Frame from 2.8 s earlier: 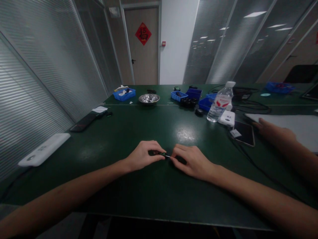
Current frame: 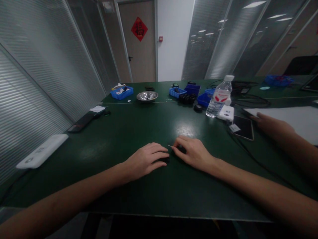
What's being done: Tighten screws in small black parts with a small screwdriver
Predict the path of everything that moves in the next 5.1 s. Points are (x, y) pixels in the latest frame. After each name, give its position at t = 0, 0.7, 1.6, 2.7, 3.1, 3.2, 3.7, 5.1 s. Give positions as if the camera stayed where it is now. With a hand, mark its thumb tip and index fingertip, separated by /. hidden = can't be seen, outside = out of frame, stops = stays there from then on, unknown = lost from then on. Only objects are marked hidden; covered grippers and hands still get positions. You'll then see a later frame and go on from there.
small black plastic housing: (165, 159) (109, 128) (92, 129) (92, 130) (94, 130) (94, 130) (95, 130) (115, 131)
left hand: (164, 163)/(170, 157) (112, 131)/(113, 127) (92, 128)/(93, 127) (91, 129)/(92, 128) (92, 130)/(93, 130) (92, 130)/(93, 131) (94, 130)/(93, 131) (112, 133)/(115, 131)

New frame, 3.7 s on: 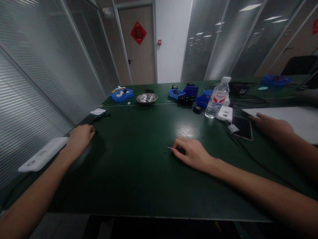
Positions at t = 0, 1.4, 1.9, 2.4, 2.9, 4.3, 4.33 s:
small black plastic housing: (95, 132) (115, 133) (166, 151) (164, 151) (164, 151) (167, 151) (167, 151)
left hand: (94, 133)/(94, 134) (112, 135)/(115, 134) (165, 153)/(168, 153) (166, 154)/(168, 150) (165, 153)/(167, 151) (166, 153)/(170, 152) (166, 154)/(170, 152)

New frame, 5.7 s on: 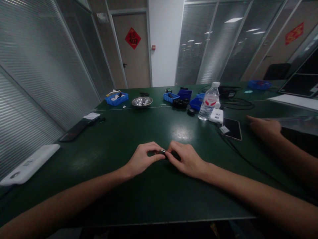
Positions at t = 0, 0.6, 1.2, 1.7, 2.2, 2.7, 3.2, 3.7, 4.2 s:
small black plastic housing: (162, 153) (163, 153) (162, 157) (162, 157) (162, 157) (159, 153) (129, 140) (88, 135) (89, 134)
left hand: (164, 157)/(166, 155) (162, 152)/(167, 152) (158, 152)/(161, 149) (150, 147)/(157, 142) (156, 148)/(160, 144) (159, 156)/(161, 153) (128, 143)/(132, 138) (92, 133)/(89, 133) (89, 134)/(89, 132)
right hand: (168, 155)/(170, 156) (170, 153)/(169, 153) stops

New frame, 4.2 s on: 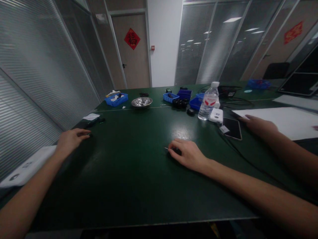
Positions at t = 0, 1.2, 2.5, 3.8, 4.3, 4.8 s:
small black plastic housing: (88, 135) (89, 135) (112, 137) (160, 156) stops
left hand: (89, 135)/(88, 133) (89, 136)/(89, 135) (111, 139)/(112, 139) unknown

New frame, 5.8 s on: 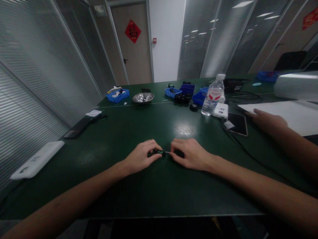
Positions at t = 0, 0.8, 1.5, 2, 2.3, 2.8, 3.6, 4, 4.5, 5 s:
small screwdriver: (169, 153) (169, 153) (168, 155) (168, 156) (168, 153) (167, 150) (167, 149) (169, 146) (174, 141) (178, 138)
tiny green circuit board: (160, 152) (161, 153) (162, 155) (164, 154) (164, 154) (165, 153) (165, 152) (168, 150) (171, 148) (171, 148)
left hand: (161, 156)/(163, 153) (161, 157)/(164, 154) (163, 159)/(168, 153) (162, 160)/(168, 154) (162, 157)/(167, 150) (165, 156)/(168, 148) (164, 156)/(167, 141) (163, 156)/(166, 142) (157, 154)/(164, 142) (160, 156)/(164, 146)
right hand: (172, 155)/(174, 155) (172, 156)/(173, 155) (171, 158)/(172, 157) (170, 158)/(171, 158) (170, 156)/(171, 156) (169, 153)/(171, 155) (169, 153)/(167, 148) (171, 148)/(172, 148) (175, 144)/(176, 143) (180, 139)/(181, 139)

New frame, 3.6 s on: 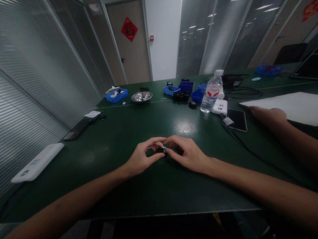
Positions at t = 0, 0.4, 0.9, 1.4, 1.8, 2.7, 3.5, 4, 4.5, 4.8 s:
small screwdriver: (166, 148) (168, 145) (174, 139) (177, 137) (178, 136) (179, 135) (177, 136) stops
small black plastic housing: (163, 151) (163, 152) (161, 153) (164, 155) (171, 157) (170, 154) (90, 136) stops
tiny green circuit board: (164, 151) (167, 149) (170, 147) (170, 147) (171, 146) hidden hidden hidden hidden hidden
left hand: (163, 155)/(166, 140) (162, 155)/(165, 140) (156, 153)/(163, 141) (159, 155)/(163, 145) (167, 155)/(173, 146) (169, 160)/(175, 153) (91, 137)/(93, 133) (89, 135)/(91, 134) stops
right hand: (168, 152)/(166, 146) (170, 147)/(171, 147) (174, 143)/(175, 141) (179, 138)/(180, 137) stops

